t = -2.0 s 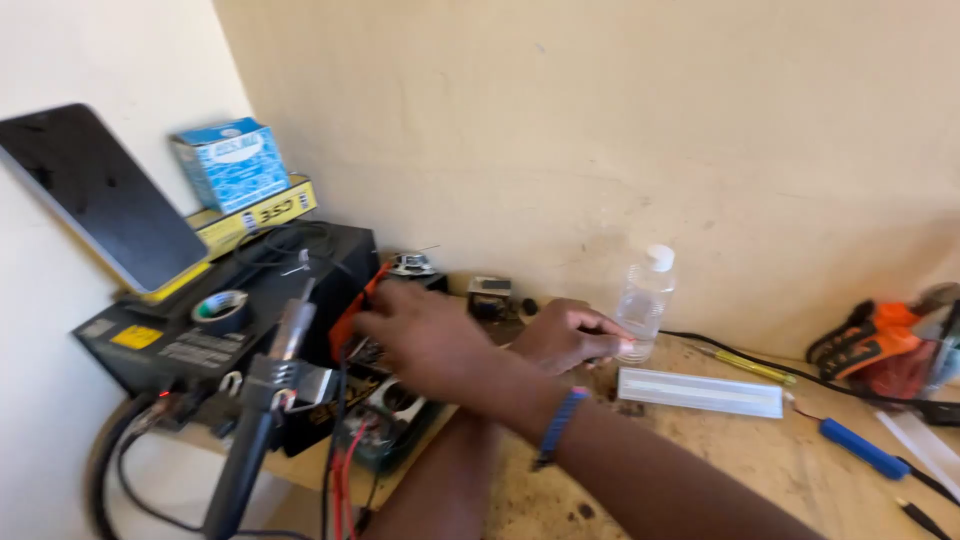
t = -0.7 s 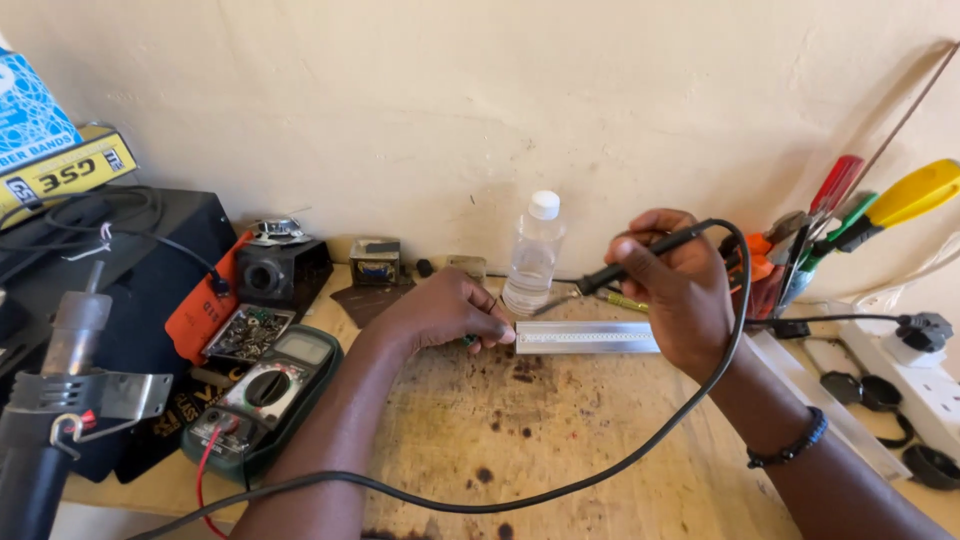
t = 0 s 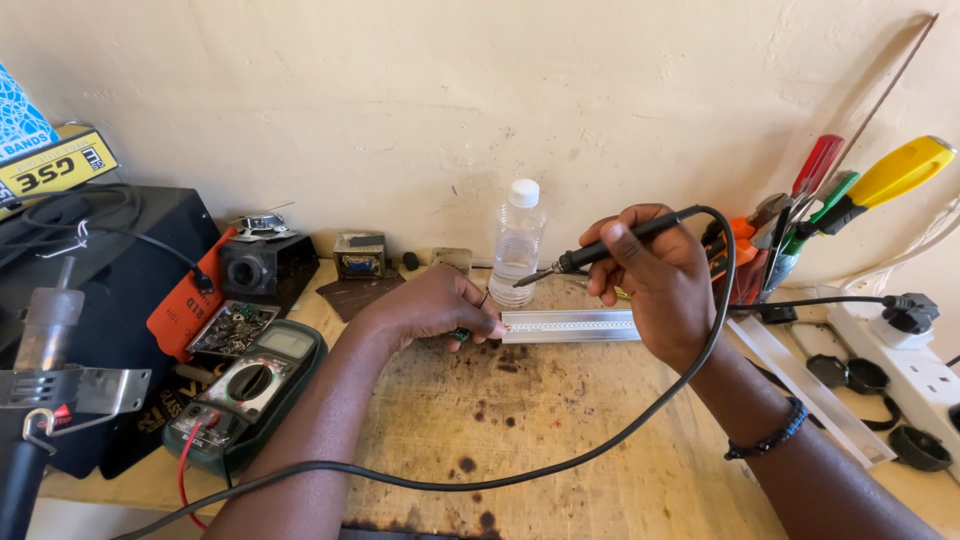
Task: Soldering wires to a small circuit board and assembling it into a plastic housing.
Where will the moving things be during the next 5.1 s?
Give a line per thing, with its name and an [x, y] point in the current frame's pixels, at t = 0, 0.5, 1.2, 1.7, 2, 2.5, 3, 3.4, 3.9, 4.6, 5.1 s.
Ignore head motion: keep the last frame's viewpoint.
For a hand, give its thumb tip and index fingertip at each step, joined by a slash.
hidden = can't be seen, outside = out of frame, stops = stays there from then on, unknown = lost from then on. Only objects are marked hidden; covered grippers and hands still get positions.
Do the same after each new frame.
black corded soldering iron: [607, 247] [601, 255] [592, 270] [592, 280] [590, 282] stops
left hand: [496, 336]/[501, 325] [494, 330]/[497, 322] [495, 328]/[494, 322] [495, 326]/[491, 320] [496, 324]/[489, 323] [503, 327]/[489, 330] [510, 326]/[485, 334] stops
right hand: [614, 225]/[614, 230] [576, 263]/[589, 249] [570, 283]/[582, 260] [571, 295]/[581, 277] [571, 300]/[579, 282] [566, 301]/[575, 287] [565, 300]/[574, 288] [564, 300]/[573, 287] [562, 301]/[571, 290] stops

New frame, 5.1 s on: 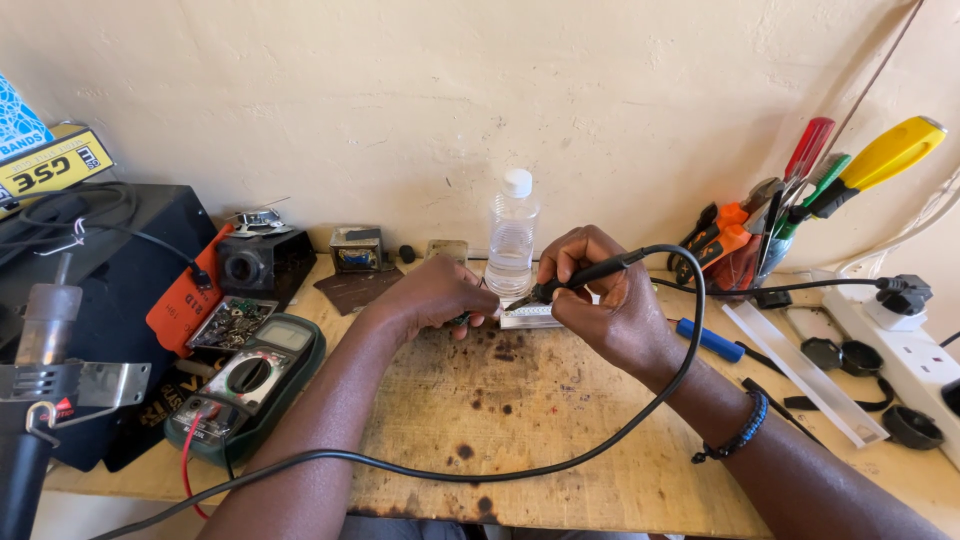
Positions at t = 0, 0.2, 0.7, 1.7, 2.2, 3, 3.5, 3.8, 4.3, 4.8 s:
right hand: [555, 292]/[561, 282] [554, 294]/[560, 282] [565, 279]/[574, 266] [547, 261]/[572, 247] [546, 265]/[569, 252] [543, 269]/[567, 260] stops

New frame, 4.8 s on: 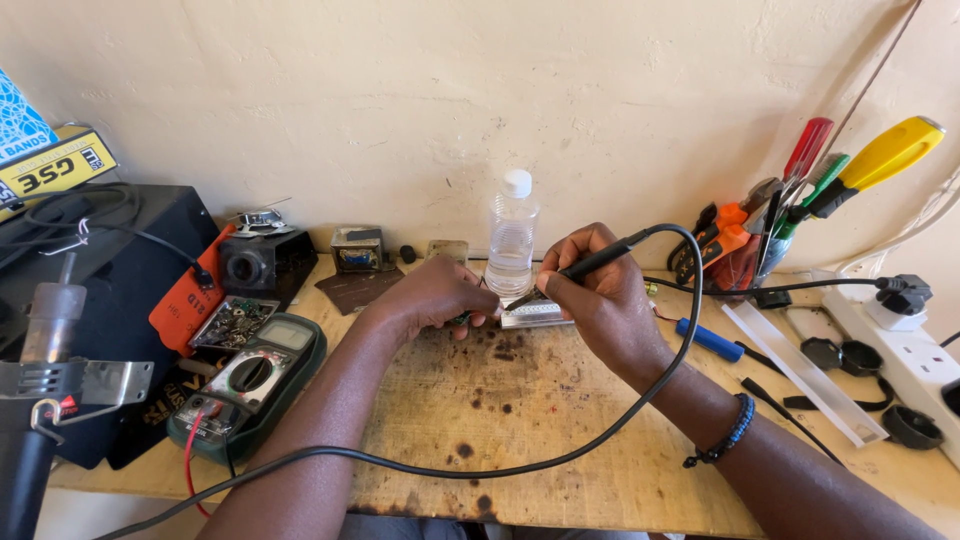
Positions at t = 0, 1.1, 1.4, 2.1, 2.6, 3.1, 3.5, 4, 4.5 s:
black corded soldering iron: [578, 268] [578, 269] [577, 269] [577, 268] [576, 267] [576, 269] [578, 268] [588, 259] [439, 225]
small green circuit board with wires: [461, 318] [461, 319] [460, 319] [460, 318] [461, 319] [461, 319] [460, 319] [441, 299] hidden
left hand: [507, 313]/[487, 320] [506, 311]/[487, 318] [506, 312]/[491, 319] [504, 311]/[491, 318] [504, 312]/[485, 322] [503, 312]/[487, 320] [502, 311]/[490, 318] [471, 288]/[468, 294] [382, 252]/[376, 262]
right hand: [541, 277]/[562, 266] [541, 277]/[561, 265] [541, 277]/[562, 265] [540, 277]/[563, 265] [539, 278]/[560, 266] [542, 277]/[562, 265] [541, 274]/[562, 265] [555, 261]/[576, 252] [410, 236]/[423, 230]

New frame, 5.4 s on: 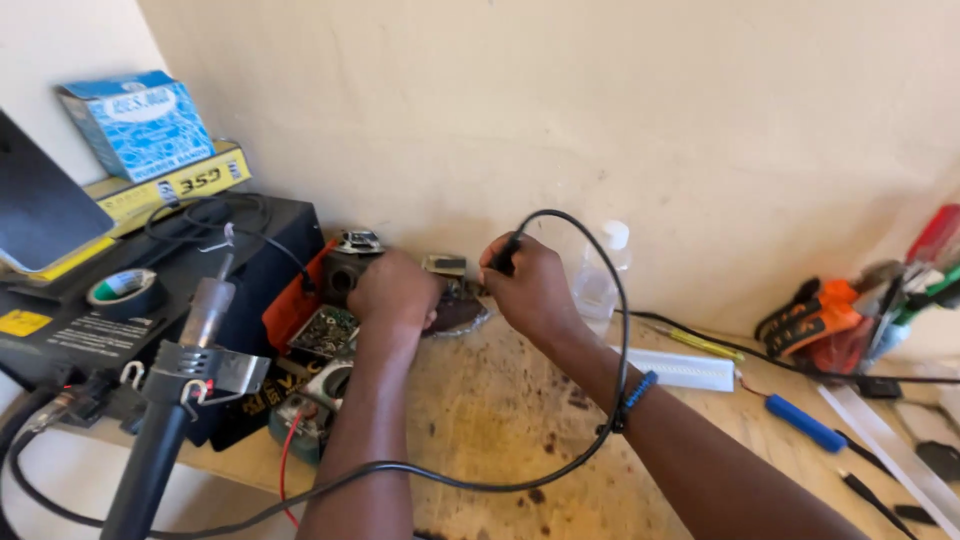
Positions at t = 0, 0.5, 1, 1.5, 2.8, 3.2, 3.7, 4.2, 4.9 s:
black corded soldering iron: [502, 258] [511, 260] [561, 258] [555, 275] [680, 287] [695, 306] [689, 317] [687, 328] [679, 336]
small green circuit board with wires: hidden hidden hidden hidden hidden [525, 349] [539, 361] [546, 366] [545, 367]
left hand: [409, 278]/[423, 295] [424, 290]/[424, 296] [422, 282]/[422, 289] [424, 284]/[424, 295] [491, 281]/[491, 290] [560, 342]/[558, 346] [575, 360]/[571, 363] stops
right hand: [486, 274]/[485, 265] [495, 274]/[493, 266] [550, 244]/[554, 240] [542, 266]/[548, 269] [683, 274]/[679, 273] [698, 295]/[701, 289] [662, 327]/[674, 312] [654, 336]/[668, 326] [643, 343]/[656, 336]

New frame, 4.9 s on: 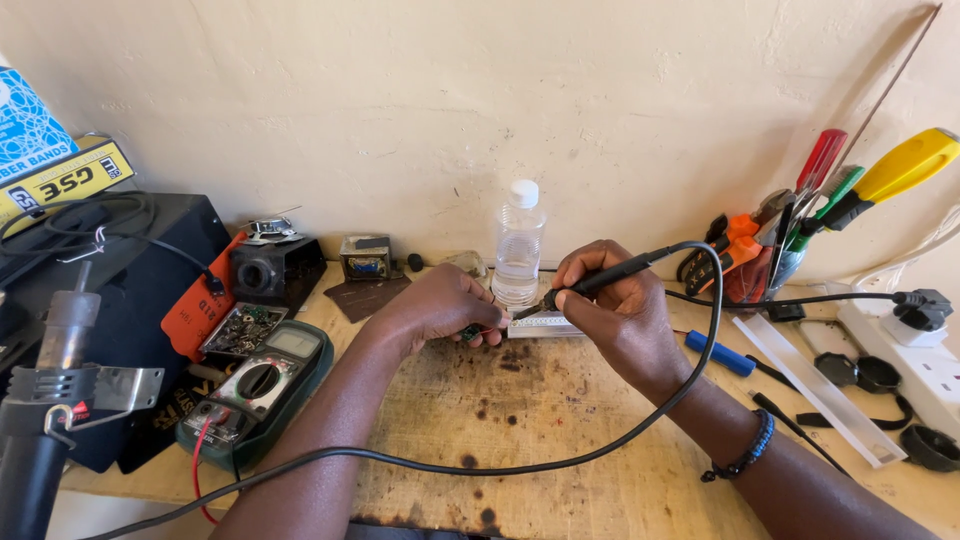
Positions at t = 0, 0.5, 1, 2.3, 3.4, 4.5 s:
black corded soldering iron: [590, 283] [591, 285] [590, 287] [590, 290] [606, 277] [618, 259]
right hand: [558, 294]/[568, 286] [558, 299]/[569, 289] [558, 296]/[568, 288] [558, 301]/[564, 295] [576, 282]/[585, 276] [582, 274]/[572, 257]

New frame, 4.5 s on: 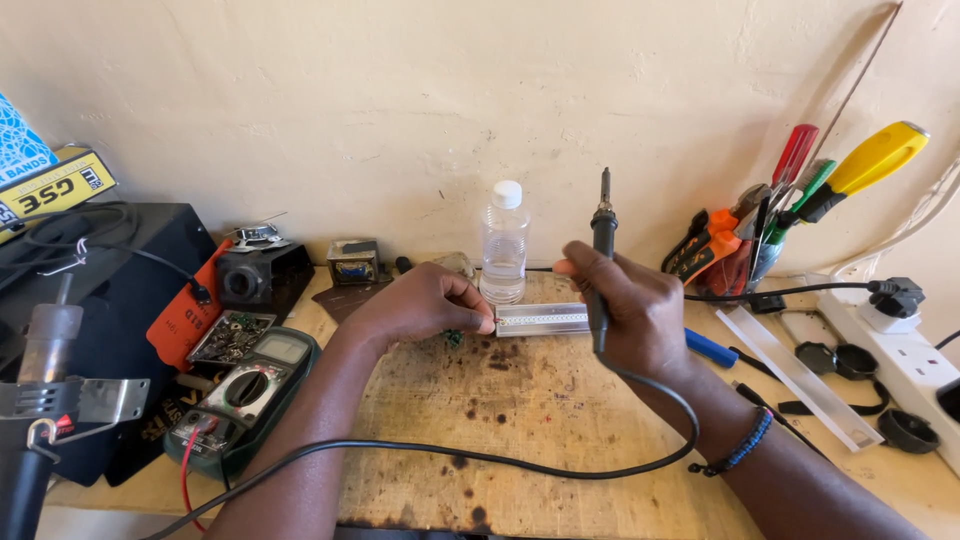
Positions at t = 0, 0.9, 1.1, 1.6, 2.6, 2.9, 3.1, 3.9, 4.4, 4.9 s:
black corded soldering iron: [602, 255] [630, 251] [640, 241] [661, 222] [583, 264] [599, 255] [600, 254] [586, 264] stops
right hand: [567, 271]/[557, 254] [601, 246]/[590, 219] [622, 225]/[617, 183] [640, 200]/[641, 207] [553, 259]/[557, 269] [566, 248]/[575, 256] [563, 251]/[570, 253] [554, 261]/[563, 265] stops

